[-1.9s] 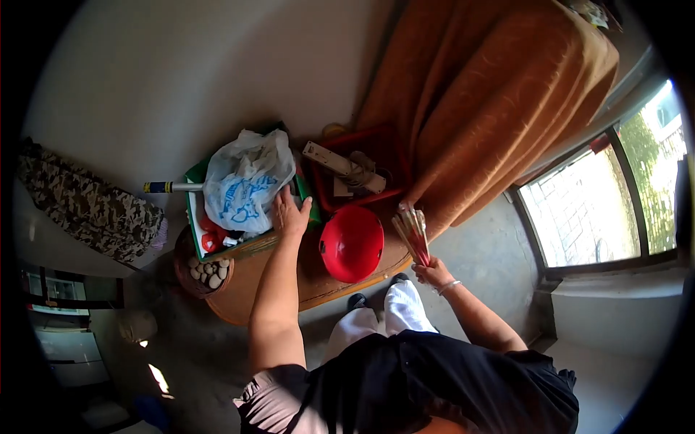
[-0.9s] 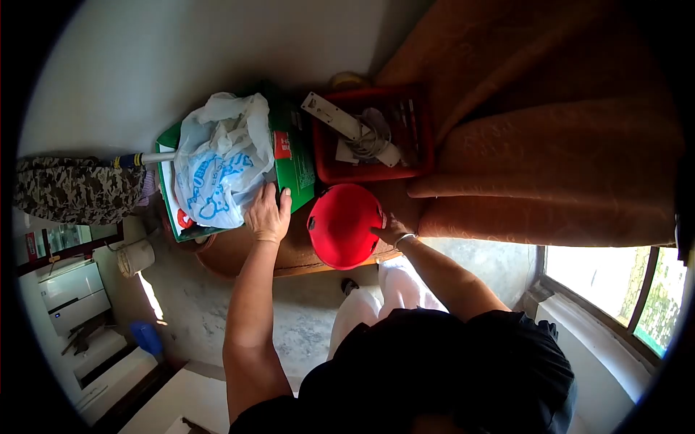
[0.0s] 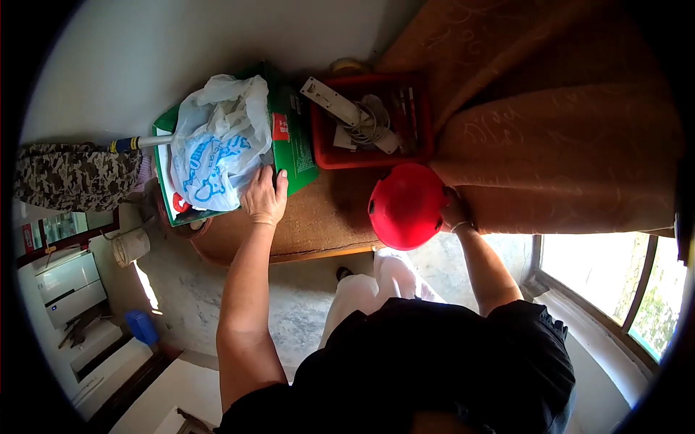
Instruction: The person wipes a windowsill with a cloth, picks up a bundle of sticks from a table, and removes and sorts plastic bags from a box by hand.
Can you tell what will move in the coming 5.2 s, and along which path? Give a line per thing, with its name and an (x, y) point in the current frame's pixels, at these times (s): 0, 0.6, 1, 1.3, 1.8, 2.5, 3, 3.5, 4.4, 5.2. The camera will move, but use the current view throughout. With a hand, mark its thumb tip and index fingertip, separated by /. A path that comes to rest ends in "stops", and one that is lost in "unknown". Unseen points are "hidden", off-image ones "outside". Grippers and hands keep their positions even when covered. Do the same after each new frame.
white plastic bag with blue print: (220, 144) (220, 144) (220, 144) (215, 142) (218, 107) (229, 104) (216, 107) stops
black plastic bag: hidden hidden hidden hidden (197, 184) (197, 184) (197, 184) (197, 184) (195, 172) (138, 196)
left hand: (283, 172)/(272, 173) (283, 172)/(271, 175) (286, 174)/(275, 172) (237, 206)/(215, 163) (172, 112)/(172, 106) (224, 116)/(222, 102) (189, 125)/(180, 109) (208, 175)/(185, 147) (201, 166)/(194, 159) (115, 157)/(122, 146)
right hand: (441, 206)/(441, 188) (444, 215)/(446, 201) (440, 275)/(441, 265) (441, 305)/(445, 296) (408, 331)/(412, 324) (403, 342)/(410, 333) (398, 339)/(402, 331) (402, 323)/(407, 314) (396, 329)/(400, 320) (404, 324)/(407, 316)

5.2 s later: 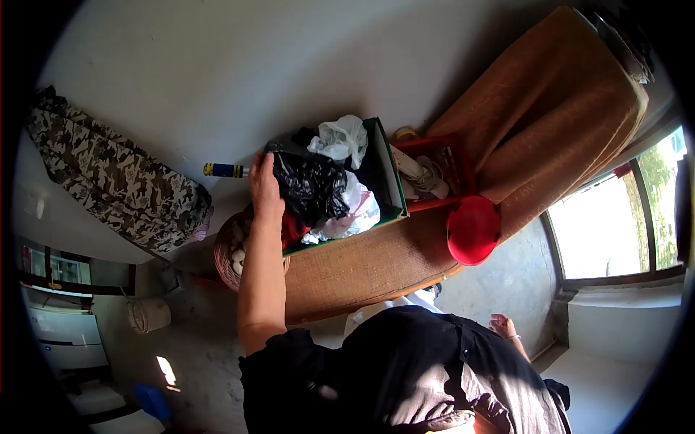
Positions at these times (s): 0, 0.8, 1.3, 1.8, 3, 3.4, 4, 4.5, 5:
black plastic bag: (309, 187) (419, 226) (456, 220) (460, 243) (425, 338) (324, 415) (293, 400) (284, 384) (274, 350)
black strap: (303, 139) (303, 139) (303, 139) (303, 139) (303, 139) (303, 139) (303, 139) (335, 202) (325, 131)
left hand: (268, 152)/(272, 148) (423, 293)/(431, 282) (440, 280)/(412, 225) (371, 221)/(380, 219) (345, 363)/(360, 367) (298, 433)/(288, 404) (248, 431)/(251, 433) (234, 399)/(232, 386) (222, 374)/(223, 362)
right hand: (491, 322)/(490, 316) (452, 240)/(446, 229) (477, 240)/(474, 228) (528, 250)/(525, 243) (493, 279)/(502, 255) (330, 393)/(327, 363) (339, 327)/(330, 319) (335, 222)/(348, 194) (366, 119)/(362, 115)

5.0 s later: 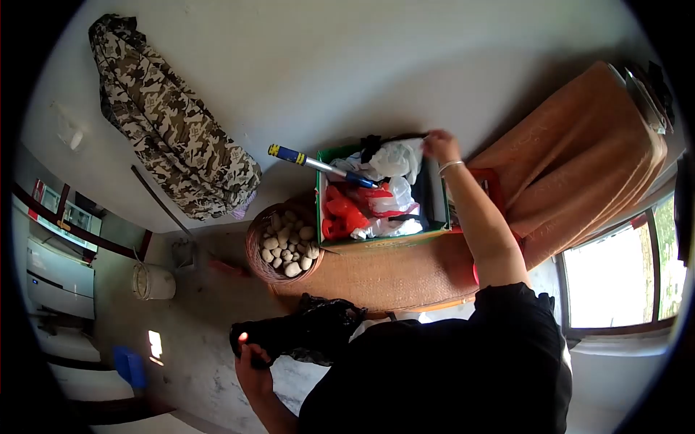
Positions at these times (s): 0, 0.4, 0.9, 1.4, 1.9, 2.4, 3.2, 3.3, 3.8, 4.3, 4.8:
white plastic bag with blue print: (394, 159) (394, 159) (376, 163) (376, 182) (383, 162) (388, 121) (405, 92) (414, 90) (382, 117) (393, 147) (467, 132)
black plastic bag: (304, 331) (302, 322) (308, 320) (311, 311) (311, 316) (313, 313) (310, 315) (309, 314) (328, 292) (358, 275) (353, 281)
black strap: (397, 138) (371, 136) (371, 136) hidden hidden hidden hidden hidden hidden hidden hidden
white plastic bag with red print: (389, 196) (389, 196) (389, 196) (381, 192) (373, 187) (363, 173) (347, 144) (347, 141) (325, 167) (334, 183) (406, 131)
white plastic bag with pink print: (391, 227) (391, 227) (391, 227) (399, 213) (406, 199) (419, 162) (426, 145) (432, 144) (409, 193) (419, 220) (363, 213)
plain white plastic bag: hidden hidden hidden hidden (378, 207) (385, 158) (384, 130) (391, 127) (364, 182) (373, 219) (301, 202)
left hand: (241, 346)/(244, 334) (244, 338)/(246, 329) (249, 339)/(251, 330) (255, 326)/(257, 316) (255, 336)/(257, 326) (255, 330)/(258, 319) (254, 331)/(255, 320) (256, 329)/(255, 318) (304, 235)/(320, 230) (346, 219)/(331, 204) (308, 216)/(309, 209)
right hand: (427, 137)/(424, 134) (378, 156)/(377, 135) (395, 159)/(392, 147) (389, 233)/(379, 196) (403, 183)/(397, 170) (413, 142)/(411, 132) (424, 119)/(418, 115) (431, 121)/(422, 117) (410, 165)/(401, 150) (414, 193)/(406, 179) (456, 158)/(453, 153)

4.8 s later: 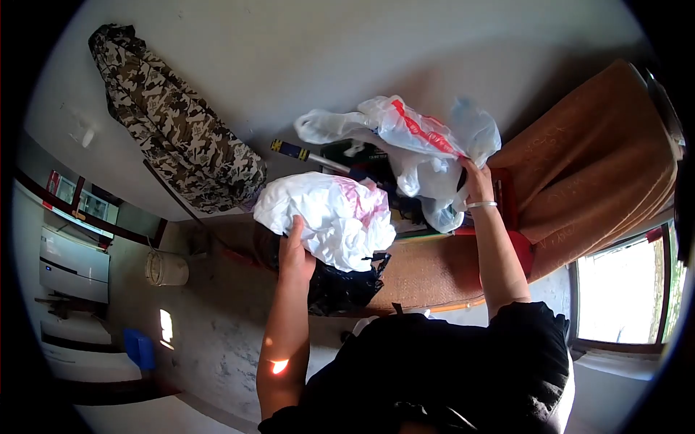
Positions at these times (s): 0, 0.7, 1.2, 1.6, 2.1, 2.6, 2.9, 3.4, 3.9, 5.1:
white plastic bag with blue print: (474, 132) (384, 161) (476, 146) (455, 139) (399, 158) (401, 148) stops
black plastic bag: (343, 284) (357, 290) (328, 282) (330, 285) (334, 286) (344, 290) (349, 289) (348, 286) (353, 286) (340, 286)
white plastic bag with red print: (407, 130) (347, 168) (395, 133) (351, 145) (353, 171) stops
white plastic bag with pink print: (355, 217) (372, 237) (432, 175) (404, 181) (401, 218) (430, 202) stops
plain white plastic bag: (295, 203) (315, 194) (292, 228) (298, 227) (300, 234) (330, 231) (351, 239) (344, 238) stops
left hand: (300, 218)/(304, 209) (326, 211)/(323, 204) (267, 222)/(277, 216) (284, 234)/(282, 221) (284, 231)/(286, 222) (306, 226)/(317, 217) (335, 242)/(330, 219) (320, 254)/(318, 232) (321, 257)/(319, 232) (308, 259)/(300, 232)
right hand: (460, 160)/(458, 154) (395, 211)/(393, 198) (464, 172)/(448, 167) (442, 179)/(438, 164) (418, 199)/(413, 184) (355, 241)/(354, 215) (352, 223)/(350, 217) (388, 185)/(383, 185) (377, 193)/(374, 182) (371, 226)/(375, 183)

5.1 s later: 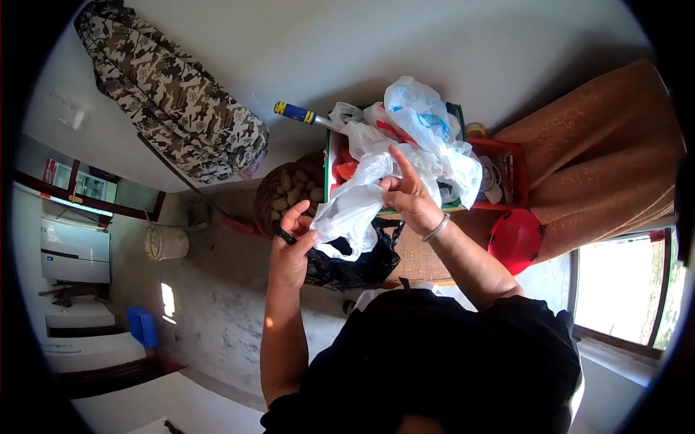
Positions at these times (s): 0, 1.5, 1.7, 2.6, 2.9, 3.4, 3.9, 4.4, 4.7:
black plastic bag: (353, 264) (357, 264) (362, 271) (353, 262) (351, 265) (359, 268) (364, 280) (338, 282) (335, 273)
plain white plastic bag: (353, 212) (409, 202) (399, 206) (352, 204) (341, 213) (327, 223) (338, 234) (353, 226) (359, 213)
left hand: (318, 234)/(308, 203) (318, 211)/(333, 204) (351, 214)/(350, 203) (273, 208)/(292, 198) (252, 210)/(272, 195) (265, 209)/(292, 194) (267, 219)/(293, 208) (290, 220)/(295, 212) (278, 218)/(284, 221)
right hand: (388, 198)/(392, 150) (449, 181)/(428, 137) (445, 186)/(419, 140) (446, 185)/(428, 142) (439, 188)/(429, 151) (394, 200)/(394, 170) (370, 205)/(357, 198) (401, 181)/(383, 173) (415, 168)/(397, 158)

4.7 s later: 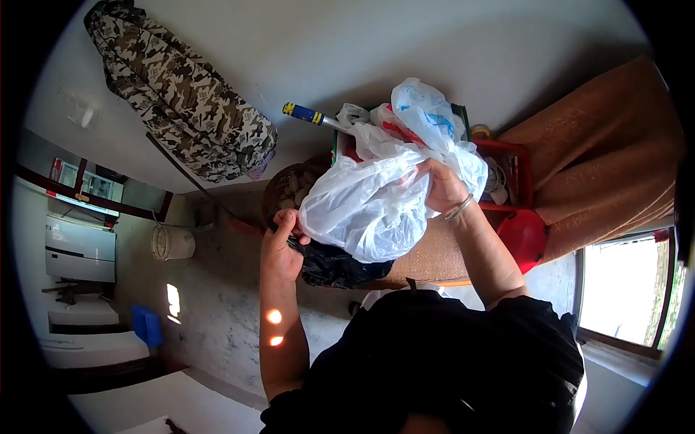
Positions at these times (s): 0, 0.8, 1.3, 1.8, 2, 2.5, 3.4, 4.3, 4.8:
black plastic bag: (342, 268) (341, 258) (368, 270) (365, 274) (368, 273) (386, 268) (371, 270) (367, 271) (361, 279)
plain white plastic bag: (366, 208) (379, 189) (359, 204) (357, 204) (348, 208) (349, 209) (339, 215) stops
left hand: (287, 213)/(293, 216) (286, 217)/(296, 211) (331, 210)/(335, 197) (326, 218)/(333, 204) (311, 215)/(320, 201) (341, 225)/(342, 209) (280, 213)/(297, 193) (317, 224)/(313, 203) (298, 227)/(297, 218)
right hand: (420, 165)/(403, 155) (432, 157)/(415, 149) (406, 171)/(386, 167) (405, 156)/(384, 158) (398, 158)/(377, 159) (388, 154)/(368, 159) (383, 170)/(374, 176) (375, 166)/(369, 172) (384, 153)/(375, 161)

